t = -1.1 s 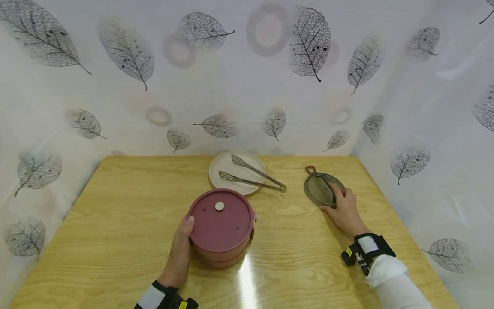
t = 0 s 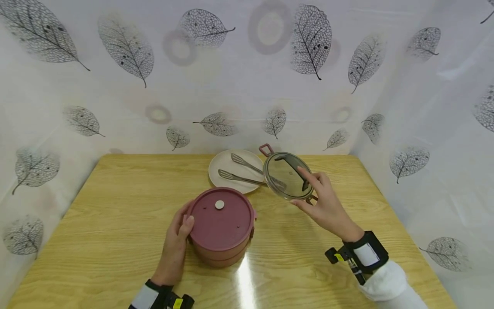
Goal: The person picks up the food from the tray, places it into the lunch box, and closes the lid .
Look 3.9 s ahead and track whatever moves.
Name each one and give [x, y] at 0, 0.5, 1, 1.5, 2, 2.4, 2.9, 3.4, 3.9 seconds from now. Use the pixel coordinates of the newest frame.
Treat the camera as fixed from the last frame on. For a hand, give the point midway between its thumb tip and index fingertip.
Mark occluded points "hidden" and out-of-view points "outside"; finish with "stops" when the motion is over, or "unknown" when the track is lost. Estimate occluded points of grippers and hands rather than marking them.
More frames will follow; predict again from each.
transparent gray lunch box lid: [288, 176] [241, 194] [224, 212] stops
left hand: [190, 207] [182, 202] [184, 201] [186, 210] [179, 210] [183, 210] [187, 192] [194, 188] [194, 189]
right hand: [296, 186] [254, 204] [238, 220] [229, 218] [235, 217] [235, 219] [239, 204] [245, 195] [249, 194]

